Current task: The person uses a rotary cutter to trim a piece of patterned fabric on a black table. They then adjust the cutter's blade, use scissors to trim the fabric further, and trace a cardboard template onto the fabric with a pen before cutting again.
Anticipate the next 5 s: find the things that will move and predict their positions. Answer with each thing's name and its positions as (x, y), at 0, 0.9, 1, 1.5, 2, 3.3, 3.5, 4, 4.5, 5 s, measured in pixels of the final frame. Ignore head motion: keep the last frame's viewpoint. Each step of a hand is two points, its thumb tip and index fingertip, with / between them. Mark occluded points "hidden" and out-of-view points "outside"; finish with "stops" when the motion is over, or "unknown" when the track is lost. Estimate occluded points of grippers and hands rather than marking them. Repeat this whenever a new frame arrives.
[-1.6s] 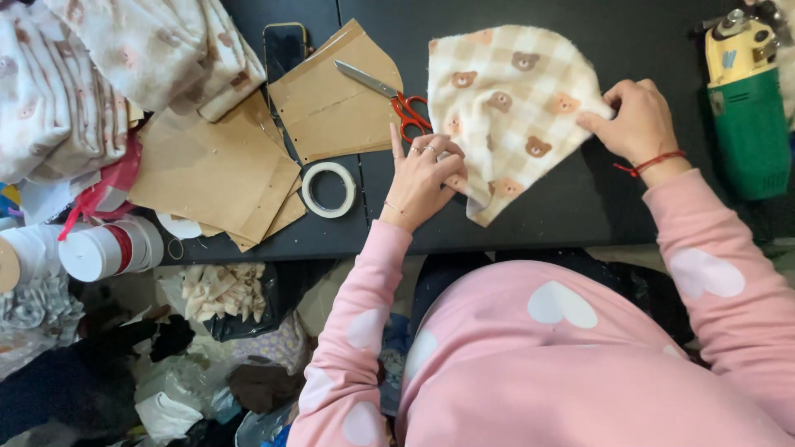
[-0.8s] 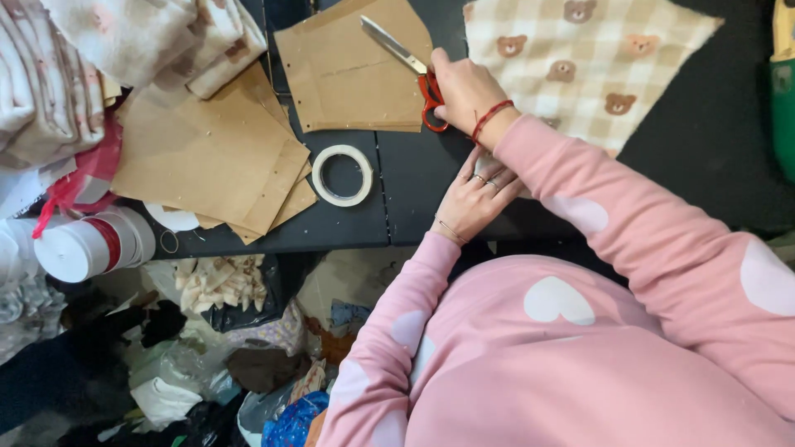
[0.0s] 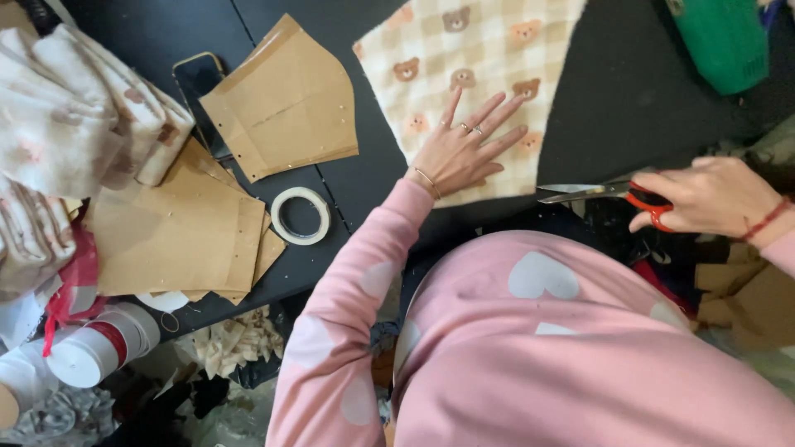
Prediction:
red-handled scissors: (624, 191) (614, 187) (613, 188) (614, 190) (617, 190) (543, 191) (527, 193) (509, 198) (495, 198) (468, 206)
right hand: (635, 226)/(638, 183) (634, 224)/(639, 181) (631, 223)/(636, 180) (637, 226)/(638, 183) (636, 224)/(638, 183) (559, 225)/(570, 183) (540, 227)/(553, 184) (527, 229)/(535, 191) (512, 225)/(516, 196) (491, 216)/(487, 197)

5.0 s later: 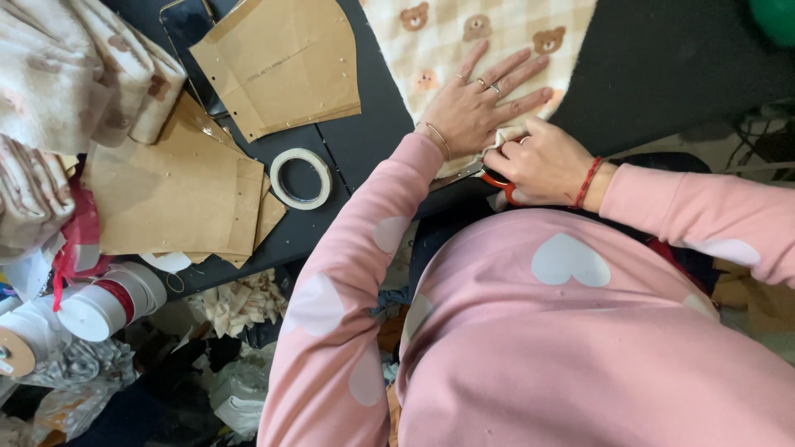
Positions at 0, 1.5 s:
cut bear-print fabric piece: (479, 60) outside
red-handled scissors: (479, 169) outside
left hand: (510, 130)/(553, 90) outside
right hand: (504, 179)/(500, 159) (718, 48)/(739, 3)

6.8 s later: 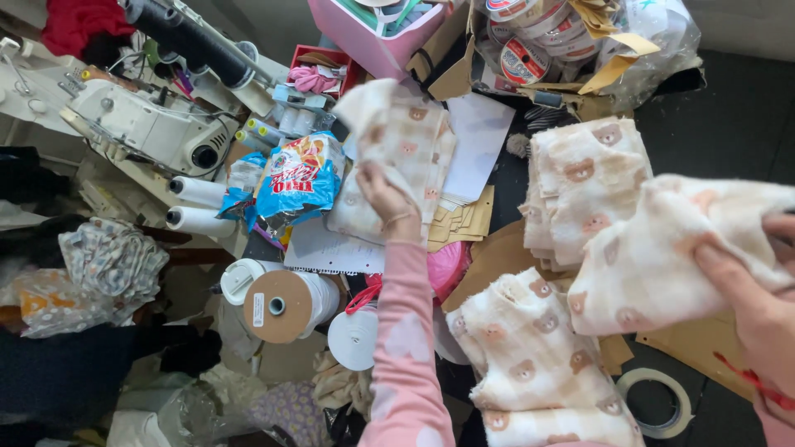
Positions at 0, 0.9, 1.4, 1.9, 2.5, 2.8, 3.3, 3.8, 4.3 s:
folded bear-print fabric piece: (388, 134) (474, 215) (474, 215) (474, 215) hidden hidden hidden hidden hidden
stack of bear-print fabric pieces: (537, 363) (537, 363) (558, 380) (562, 380) (446, 221) (537, 289) stops
large cardboard template: (497, 258) (497, 258) (497, 258) (497, 258) (497, 258) (497, 258) (562, 333) (742, 363) (748, 376)
left hand: (373, 164)/(376, 160) (496, 319)/(474, 326) (526, 402)/(516, 394) (511, 402)/(505, 390) (512, 421)/(508, 414) (540, 412)/(530, 401) (549, 404)/(539, 390) (548, 420)/(546, 413) (547, 423)/(543, 409)

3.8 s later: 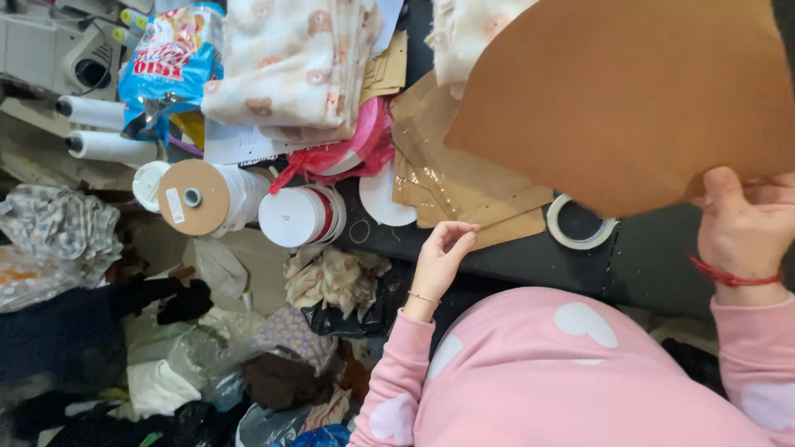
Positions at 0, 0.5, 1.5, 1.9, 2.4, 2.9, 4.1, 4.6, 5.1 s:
large cardboard template: (627, 99) (651, 118) (681, 130) stops
taped cardboard template: (457, 168) (457, 168) (459, 139) (514, 189) (489, 159) (539, 152) stops
left hand: (471, 235)/(470, 230) (473, 239)/(470, 229) (498, 204)/(516, 181) (421, 248)/(408, 219) (428, 234)/(396, 202) (416, 258)/(371, 227) outside outside outside
right hand: (706, 169)/(722, 142) (710, 191)/(732, 174) (622, 218)/(603, 228) (614, 221)/(603, 202) (625, 195)/(584, 189) (590, 241)/(585, 221) outside outside outside

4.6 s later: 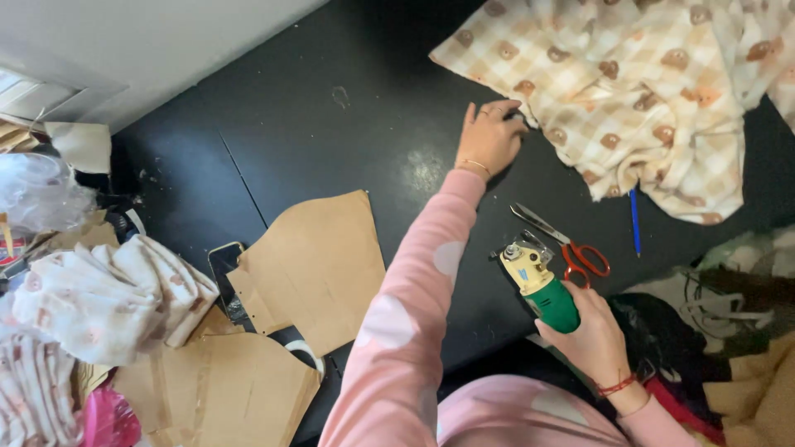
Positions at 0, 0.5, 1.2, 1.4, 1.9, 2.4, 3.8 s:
red-handled scissors: (565, 243) (565, 243) (565, 243) (565, 243) (618, 292) (539, 279) (454, 247)
green electric rotary cutter: (542, 286) (487, 266) (396, 273) (422, 297) stops
pointed bear-print fabric scrap: (482, 60) (455, 62) (175, 259) (213, 249) stops
large bear-print fabric sheet: (646, 97) (646, 97) (646, 97) (646, 97) (646, 97) hidden (777, 95)
blue pen: (635, 222) (635, 222) (635, 222) (635, 222) (635, 222) (635, 222) (790, 250)
left hand: (518, 133)/(524, 127) (467, 105)/(468, 85) (231, 267)/(213, 249) (404, 220)/(401, 215) (553, 137)/(540, 129) outside (488, 138)/(485, 134)
right hand: (541, 321)/(563, 278) (496, 297)/(512, 255) (393, 288)/(424, 244) (438, 298)/(451, 255) (622, 330)/(626, 285) (554, 313)/(543, 290) (773, 267)/(761, 253)

